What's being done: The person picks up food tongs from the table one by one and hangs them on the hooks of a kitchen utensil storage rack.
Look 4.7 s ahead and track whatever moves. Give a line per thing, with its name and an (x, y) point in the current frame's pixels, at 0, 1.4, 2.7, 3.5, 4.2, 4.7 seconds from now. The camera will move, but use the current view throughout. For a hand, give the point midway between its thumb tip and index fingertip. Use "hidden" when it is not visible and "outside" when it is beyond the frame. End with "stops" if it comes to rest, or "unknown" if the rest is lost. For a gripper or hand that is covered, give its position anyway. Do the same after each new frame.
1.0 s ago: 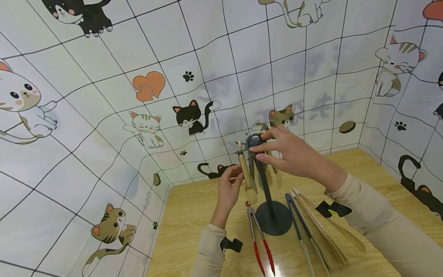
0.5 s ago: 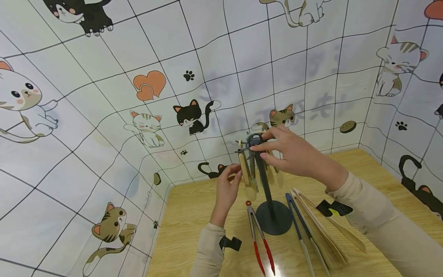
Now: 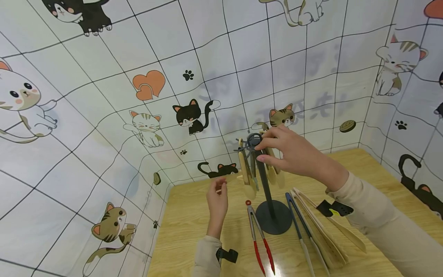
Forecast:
red silicone-tipped tongs: (260, 239) (258, 237) (236, 203) (234, 180) (239, 178) (243, 178)
left hand: (229, 181) (253, 225) (237, 193) (236, 169) (241, 169) (243, 170)

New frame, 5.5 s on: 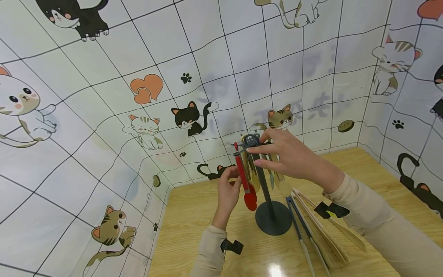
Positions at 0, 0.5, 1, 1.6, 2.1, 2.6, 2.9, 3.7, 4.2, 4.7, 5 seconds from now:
red silicone-tipped tongs: (244, 178) (244, 178) (243, 178) (247, 188) stops
pale pink tongs: (326, 222) (326, 222) (326, 222) (326, 222) (326, 222) (326, 222) (326, 222) (326, 222) (323, 220) (323, 217) (321, 212)
left hand: (245, 172) (245, 172) (244, 172) (236, 156) (260, 145) (262, 154) (263, 155) (264, 153) (266, 153) (269, 153) (270, 153)
right hand: (254, 159) (256, 156) (255, 158) (254, 159) (256, 161) (258, 161) (260, 162) (311, 176) (318, 213) (321, 218) (321, 208)

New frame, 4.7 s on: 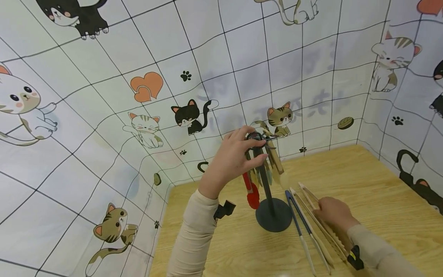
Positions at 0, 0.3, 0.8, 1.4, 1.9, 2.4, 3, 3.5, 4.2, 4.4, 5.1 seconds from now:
pale pink tongs: (323, 213) (321, 209) (319, 188) (311, 168) (307, 166) (295, 159) (291, 157) (286, 156) (282, 156) (281, 156) (278, 157)
right hand: (321, 215) (321, 205) (320, 183) (314, 165) (307, 156) (297, 149) (291, 146) (287, 147) (282, 152) (282, 156) (281, 157)

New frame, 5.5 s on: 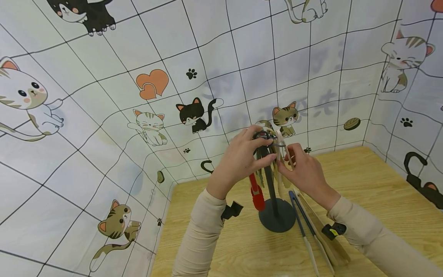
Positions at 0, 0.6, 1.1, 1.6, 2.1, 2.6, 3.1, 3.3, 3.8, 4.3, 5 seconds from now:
long beige tongs: (322, 229) (322, 229) (322, 229) (322, 229) (320, 226) (318, 225) (322, 211) (322, 202) (321, 175) (315, 170) (313, 169)
right hand: (286, 158) (285, 158) (293, 159) (308, 192) (314, 210) (317, 208) (320, 193) (319, 184) (318, 163) (313, 160) (311, 162)

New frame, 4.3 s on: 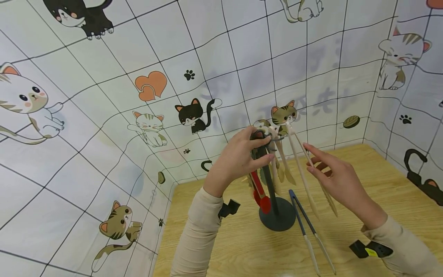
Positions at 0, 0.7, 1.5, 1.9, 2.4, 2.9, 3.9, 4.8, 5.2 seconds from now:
long beige tongs: (307, 168) (305, 168) (306, 165) (305, 166) (296, 163) (297, 163) (292, 164) (289, 164) (286, 164)
right hand: (310, 158) (308, 160) (310, 156) (307, 153) (299, 150) (299, 149) (294, 152) (291, 154) (290, 154)

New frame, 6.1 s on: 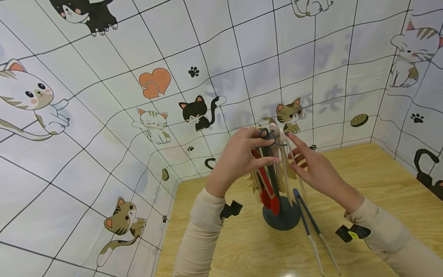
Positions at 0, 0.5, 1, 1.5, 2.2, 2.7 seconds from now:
right hand: (294, 151) (292, 149) (298, 151) (305, 165) (304, 195) (300, 202)

